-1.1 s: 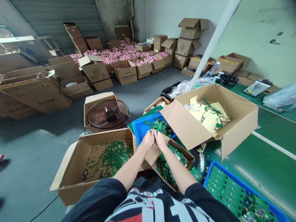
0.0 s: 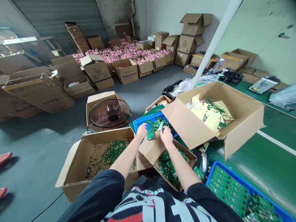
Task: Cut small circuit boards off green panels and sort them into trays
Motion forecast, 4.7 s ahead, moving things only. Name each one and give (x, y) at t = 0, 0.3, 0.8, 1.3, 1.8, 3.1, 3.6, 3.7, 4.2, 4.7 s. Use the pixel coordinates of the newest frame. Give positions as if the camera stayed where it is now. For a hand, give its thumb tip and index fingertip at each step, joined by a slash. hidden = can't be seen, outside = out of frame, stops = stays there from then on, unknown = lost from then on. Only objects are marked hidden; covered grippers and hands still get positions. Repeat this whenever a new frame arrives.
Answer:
bunch of small green circuit boards: (153, 131) (149, 131) (151, 132) (151, 135) (152, 136) (151, 135) (152, 129) (152, 132) (184, 151) hidden
left hand: (149, 128)/(147, 125) (148, 135)/(146, 134) (148, 133)/(148, 132) (152, 133)/(151, 135) (153, 135)/(151, 135) (152, 137)/(149, 138) (147, 130)/(147, 136) (151, 131)/(151, 137) (170, 159)/(167, 158) (166, 170)/(167, 173)
right hand: (160, 131)/(163, 128) (149, 135)/(150, 134) (154, 130)/(152, 131) (152, 130)/(150, 134) (152, 132)/(151, 137) (152, 133)/(153, 136) (153, 128)/(153, 130) (153, 131)/(152, 134) (185, 149)/(183, 156) (219, 186)/(225, 186)

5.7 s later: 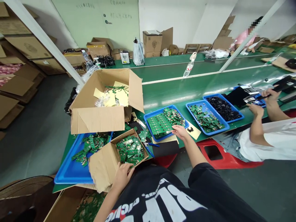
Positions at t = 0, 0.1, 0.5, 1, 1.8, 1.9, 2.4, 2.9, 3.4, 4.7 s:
green circuit board panel: (160, 125) (162, 126) (140, 145) (111, 160) outside outside hidden hidden hidden hidden
blue-handled cutters: (150, 147) (150, 147) (151, 148) (151, 148) (139, 188) outside outside outside outside outside
left hand: (133, 169)/(134, 168) (132, 161)/(132, 159) (137, 146)/(139, 143) (110, 165)/(105, 159) outside outside unknown
right hand: (170, 127)/(174, 127) (172, 130)/(175, 129) (161, 146)/(159, 142) (151, 159)/(153, 146) (145, 194)/(140, 186) outside outside outside outside outside

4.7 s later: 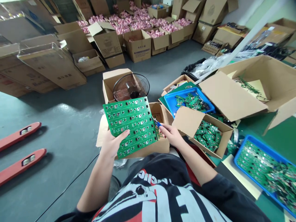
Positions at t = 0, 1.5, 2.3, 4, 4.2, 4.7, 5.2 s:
green circuit board panel: (130, 126) (130, 127) (132, 129) (143, 124) (136, 122) (131, 118) (131, 118)
blue-handled cutters: (158, 124) (156, 119) (159, 118) (167, 122) (163, 124) (162, 130) (163, 131)
left hand: (131, 131)/(127, 124) (129, 131)/(126, 123) (131, 134)/(129, 126) (139, 131)/(139, 128) (133, 128)/(130, 125) (122, 123)/(119, 117) (125, 123)/(121, 118)
right hand: (160, 128)/(158, 133) (158, 121)/(153, 123) (160, 117)/(157, 122) (159, 125)/(161, 123) (159, 128)/(158, 125) (165, 132)/(159, 131) (165, 131)/(164, 138)

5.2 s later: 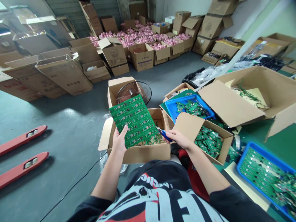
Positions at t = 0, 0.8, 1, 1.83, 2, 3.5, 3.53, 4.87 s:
green circuit board panel: (134, 121) (132, 121) (135, 122) (133, 123) (131, 123) (135, 128) (135, 129) (115, 124)
blue-handled cutters: (163, 133) (160, 132) (161, 128) (159, 126) (159, 125) (160, 122) (160, 122) (162, 112)
left hand: (128, 125)/(125, 121) (131, 128)/(124, 120) (133, 129)/(126, 121) (132, 130)/(125, 122) (131, 130)/(123, 122) (134, 136)/(127, 127) (133, 136)/(127, 127) (120, 131)/(110, 127)
right hand: (165, 133)/(164, 140) (161, 134)/(157, 132) (162, 129)/(160, 135) (161, 128)/(155, 125) (161, 125)/(154, 126) (161, 121)/(158, 127) (160, 120)/(159, 127) (159, 113)/(157, 117)

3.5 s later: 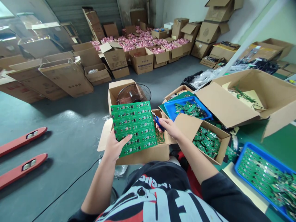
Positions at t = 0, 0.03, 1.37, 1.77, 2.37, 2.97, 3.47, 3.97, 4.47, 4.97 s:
green circuit board panel: (134, 128) (134, 128) (115, 123) (118, 123) (168, 112) (211, 123) (239, 144) (241, 144) (277, 149) outside
blue-handled cutters: (158, 121) (158, 122) (160, 112) (162, 122) hidden hidden hidden hidden hidden hidden
left hand: (132, 134)/(126, 126) (132, 134)/(126, 127) (120, 130)/(110, 126) (122, 129)/(114, 125) (165, 111)/(161, 109) (207, 121)/(203, 119) (222, 133)/(218, 132) (239, 137)/(232, 131) (256, 134)/(256, 132) (277, 123)/(283, 127)
right hand: (158, 120)/(157, 127) (158, 120)/(157, 127) (158, 114)/(156, 118) (159, 124)/(160, 120) unknown

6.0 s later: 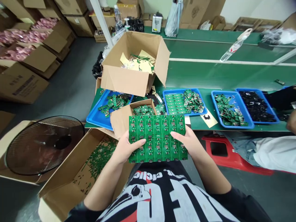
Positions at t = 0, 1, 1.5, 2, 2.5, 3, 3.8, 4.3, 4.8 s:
green circuit board panel: (158, 138) (174, 122) (161, 116) (161, 117) (158, 113) (163, 111) (162, 107) (163, 107) (168, 107)
left hand: (146, 139)/(142, 129) (169, 124)/(162, 118) (156, 118)/(153, 114) (158, 120)/(155, 117) (157, 113)/(152, 111) (163, 110)/(163, 106) (162, 106)/(159, 105) (160, 108)/(159, 104) (169, 102)/(167, 96)
right hand: (171, 132)/(169, 124) (180, 118)/(178, 115) (167, 113)/(169, 111) (167, 114)/(168, 112) (168, 107)/(168, 106) (166, 104)/(164, 106) (166, 102)/(167, 104) (171, 101)/(170, 104) (177, 99)/(175, 100)

